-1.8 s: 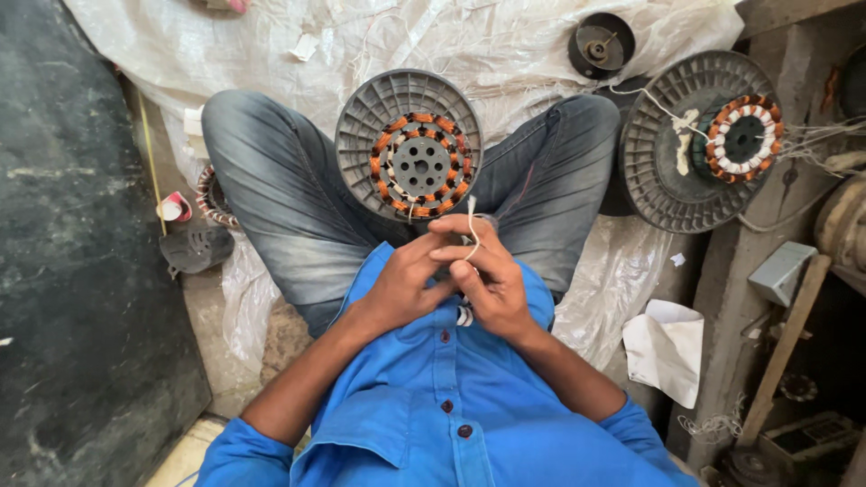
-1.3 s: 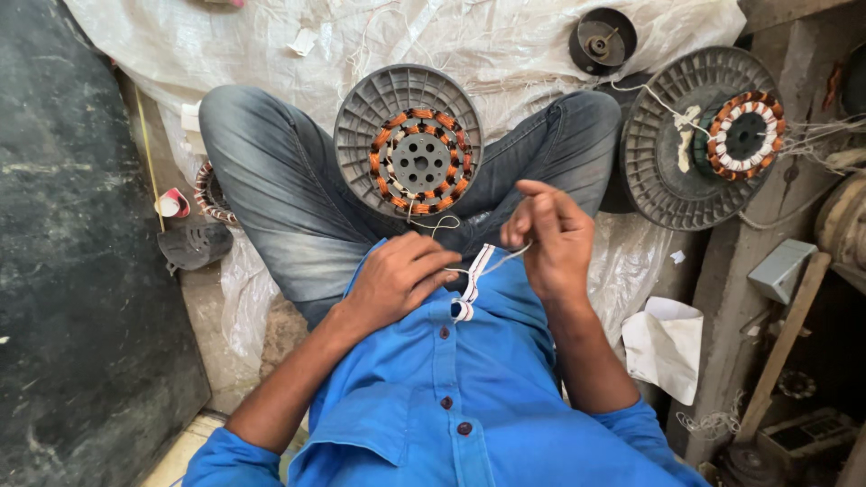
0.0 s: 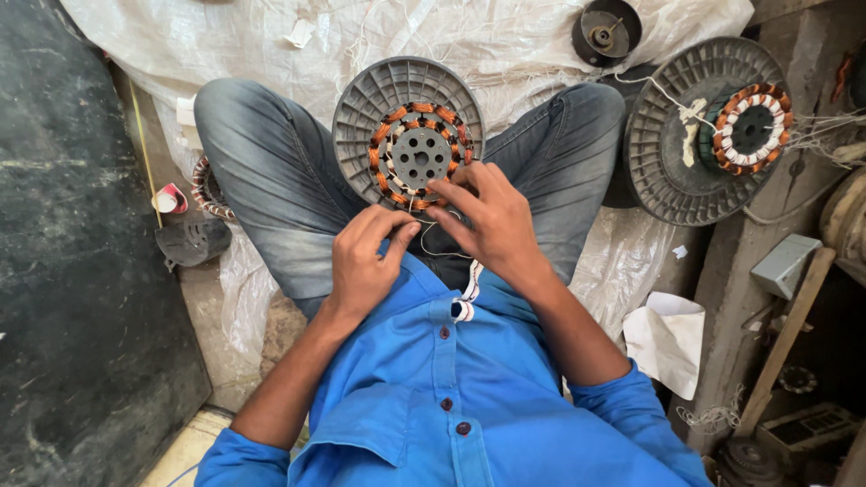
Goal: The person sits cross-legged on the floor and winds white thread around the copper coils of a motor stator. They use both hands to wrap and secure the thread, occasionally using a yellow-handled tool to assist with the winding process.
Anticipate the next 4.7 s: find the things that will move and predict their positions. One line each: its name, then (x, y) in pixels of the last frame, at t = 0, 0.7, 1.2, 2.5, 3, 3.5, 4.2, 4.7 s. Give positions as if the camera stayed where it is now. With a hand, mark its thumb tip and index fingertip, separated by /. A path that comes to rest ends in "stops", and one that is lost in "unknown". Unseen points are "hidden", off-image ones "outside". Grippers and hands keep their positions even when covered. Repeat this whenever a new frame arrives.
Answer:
left hand: (417, 227)/(409, 221) (418, 216)/(411, 211) (406, 212)/(392, 214) (413, 211)/(402, 197) (413, 212)/(408, 189) (408, 211)/(399, 191) (405, 209)/(398, 190) (400, 206)/(398, 190)
right hand: (433, 214)/(434, 184) (435, 222)/(434, 209) (444, 178)/(441, 171) (422, 164)/(427, 155) (429, 169)/(435, 162) (434, 167)/(446, 166) (434, 158)/(450, 160) (430, 169)/(451, 172)

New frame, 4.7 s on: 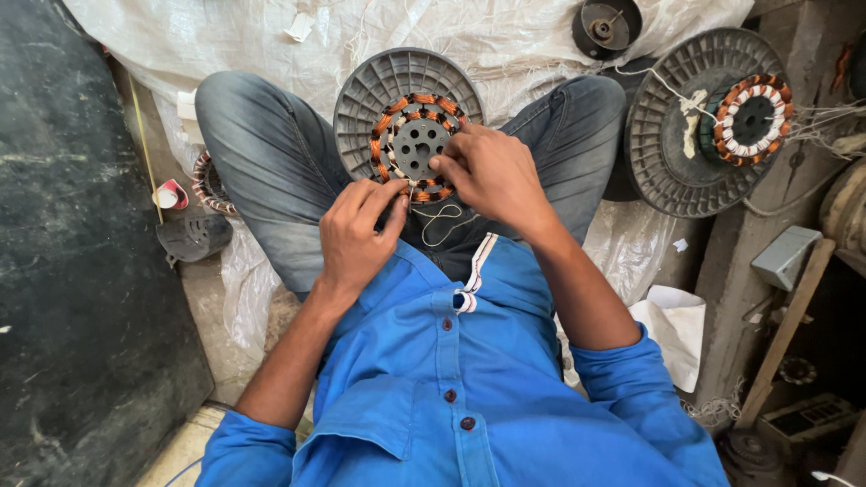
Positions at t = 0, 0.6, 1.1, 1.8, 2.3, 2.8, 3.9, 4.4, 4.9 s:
white thread: (437, 223) (438, 227) (440, 226) (440, 225) (439, 224) (442, 224) (399, 227) (419, 248) (488, 189)
left hand: (404, 200)/(402, 184) (409, 199)/(408, 188) (408, 199)/(407, 186) (409, 200)/(408, 187) (413, 205)/(410, 185) (413, 201)/(411, 188) (448, 263)/(455, 245) (452, 302)/(460, 300) (415, 245)/(432, 237)
right hand: (434, 162)/(455, 166) (443, 188)/(440, 170) (444, 175)/(444, 166) (441, 175)/(438, 156) (440, 171)/(442, 165) (440, 175)/(439, 156) (403, 332)/(379, 306) (466, 237)/(450, 229) (652, 163)/(642, 154)

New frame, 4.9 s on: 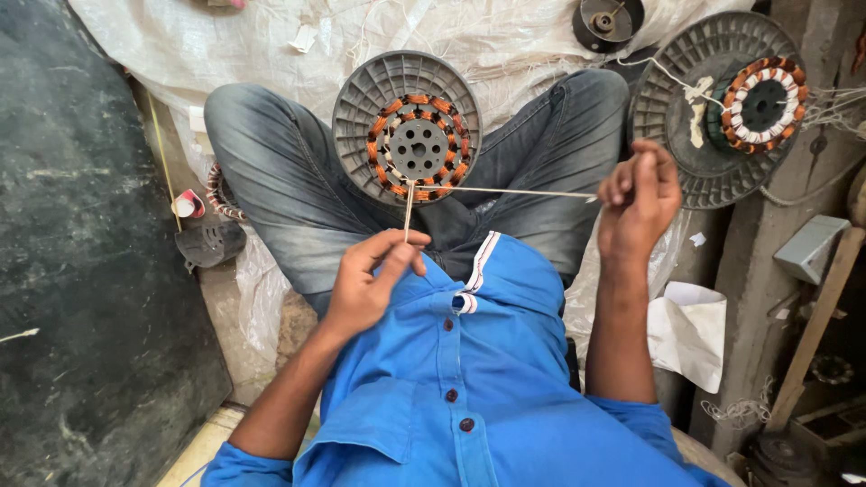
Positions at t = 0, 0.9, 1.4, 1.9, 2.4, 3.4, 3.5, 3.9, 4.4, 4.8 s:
white thread: (480, 191) (511, 202) (518, 201) (525, 196) (521, 201) (469, 250) (471, 267) (547, 329) (544, 293) (581, 254)
motor stator with copper coils: (418, 149) (423, 159) (428, 157) (423, 153) (420, 154) (419, 200) (424, 219) (460, 276) (440, 272) (438, 196)
left hand: (407, 248)/(424, 240) (442, 229)/(460, 221) (408, 144)/(400, 136) (411, 196)/(410, 185) (410, 197)/(404, 187) (413, 238)/(413, 227) (419, 255)/(419, 245) (449, 306)/(450, 295) (434, 310)/(435, 298) (426, 239)/(425, 226)
right hand: (648, 158)/(637, 150) (429, 231)/(424, 209) (432, 215)/(439, 207) (427, 182)/(438, 176) (418, 164)/(433, 161) (491, 259)/(491, 252) (502, 279)/(502, 271) (472, 331)/(481, 312) (620, 299)/(609, 295) (457, 250)/(472, 220)

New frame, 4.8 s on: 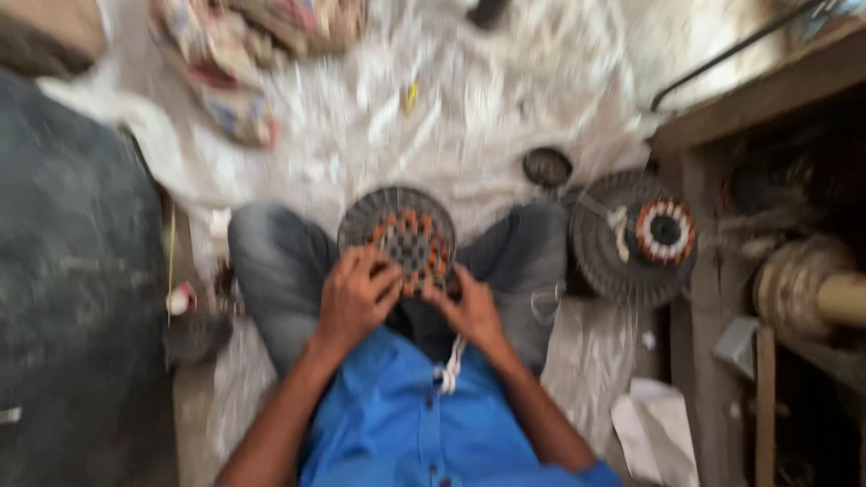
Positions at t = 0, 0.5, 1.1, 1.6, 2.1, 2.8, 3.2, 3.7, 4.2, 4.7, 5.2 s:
white thread: (534, 295) (496, 271) (510, 261) (490, 246) (480, 220) (473, 207) (486, 233) (539, 252) (529, 255) (518, 253) (518, 253)
yellow-handled screwdriver: (411, 95) (411, 95) (411, 95) (411, 95) outside outside outside (458, 230) (468, 259) (443, 262) (450, 256)
motor stator with copper coils: (407, 250) (414, 221) (408, 214) (407, 207) (408, 197) (400, 190) (405, 194) (406, 208) (404, 210) (412, 214) (410, 215)
left hand: (400, 287)/(399, 276) (406, 253)/(406, 240) (404, 262)/(412, 247) (412, 259)/(415, 244) (412, 246)/(413, 230) (406, 238)/(406, 219) (409, 246)/(410, 232) (423, 257)/(417, 246) (424, 288)/(418, 274) (425, 266)/(421, 214) (436, 255)/(419, 239)
right hand: (431, 297)/(444, 271) (450, 293)/(443, 289) (448, 292)/(446, 285) (425, 50)/(423, 31) (403, 26)/(407, 9) (392, 29)/(398, 18) (502, 35)/(506, 32) (465, 233)/(464, 211) (466, 264)/(463, 240) (451, 283)/(441, 257) (454, 274)/(440, 250)

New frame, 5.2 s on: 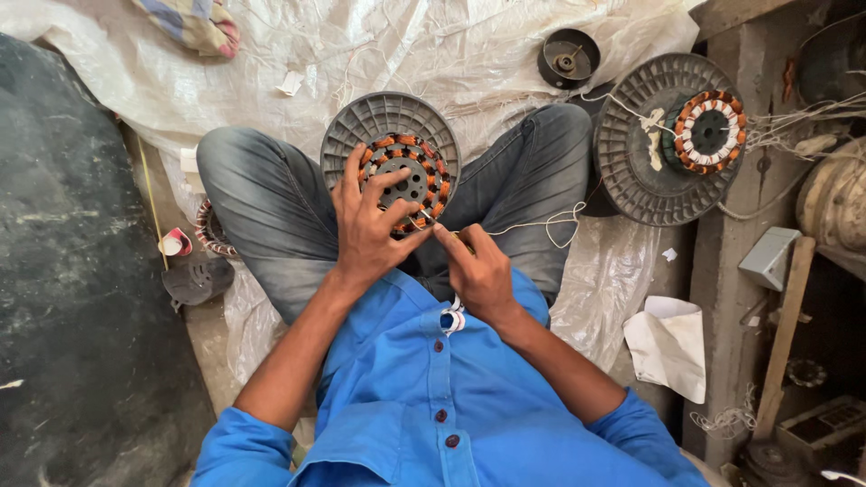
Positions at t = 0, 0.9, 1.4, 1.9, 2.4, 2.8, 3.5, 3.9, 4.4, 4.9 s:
white thread: (521, 225) (521, 225) (521, 225) (521, 225) (521, 225) (521, 225) (521, 225) (455, 230) (459, 231) (425, 235)
yellow-handled screwdriver: (447, 230) (441, 229) (447, 233) (591, 117) (636, 147) (652, 178) (630, 190) stops
left hand: (431, 227)/(412, 210) (434, 226)/(404, 213) (434, 225)/(403, 208) (434, 225)/(402, 205) (434, 227)/(404, 205) (433, 229)/(403, 207) (433, 233)/(404, 213) (425, 247)/(399, 203) (419, 265)/(415, 249) (417, 246)/(410, 234)
right hand: (450, 247)/(436, 222) (434, 237)/(434, 218) (448, 245)/(444, 220) (586, 133)/(600, 117) (634, 154)/(649, 146) (650, 180)/(667, 170) (578, 192)/(580, 181) (491, 236)/(483, 208) (484, 240)/(478, 226) (436, 243)/(441, 231)

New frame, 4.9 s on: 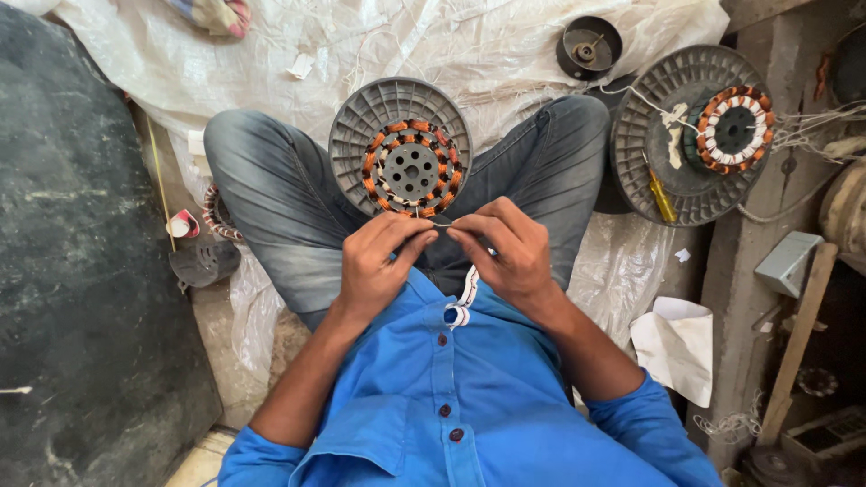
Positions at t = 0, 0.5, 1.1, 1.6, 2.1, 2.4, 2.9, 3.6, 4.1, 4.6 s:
white thread: (441, 226) (442, 230) (455, 228) (460, 226) (467, 235) (438, 231) (372, 276) (354, 279) (521, 194) (513, 232)
left hand: (432, 236)/(425, 224) (417, 224)/(418, 219) (398, 222)/(393, 213) (405, 223)/(399, 213) (436, 215)/(429, 202) (429, 223)/(425, 215) (460, 284)/(462, 273) (434, 285)/(448, 260) (377, 235)/(402, 245) (440, 240)/(442, 227)
right hand: (451, 235)/(458, 222) (453, 227)/(457, 214) (440, 180)/(439, 174) (424, 166)/(424, 157) (421, 169)/(419, 156) (423, 218)/(417, 185) (398, 404)/(362, 394) (463, 208)/(461, 204) (763, 170)/(751, 163) (575, 178)/(590, 168)

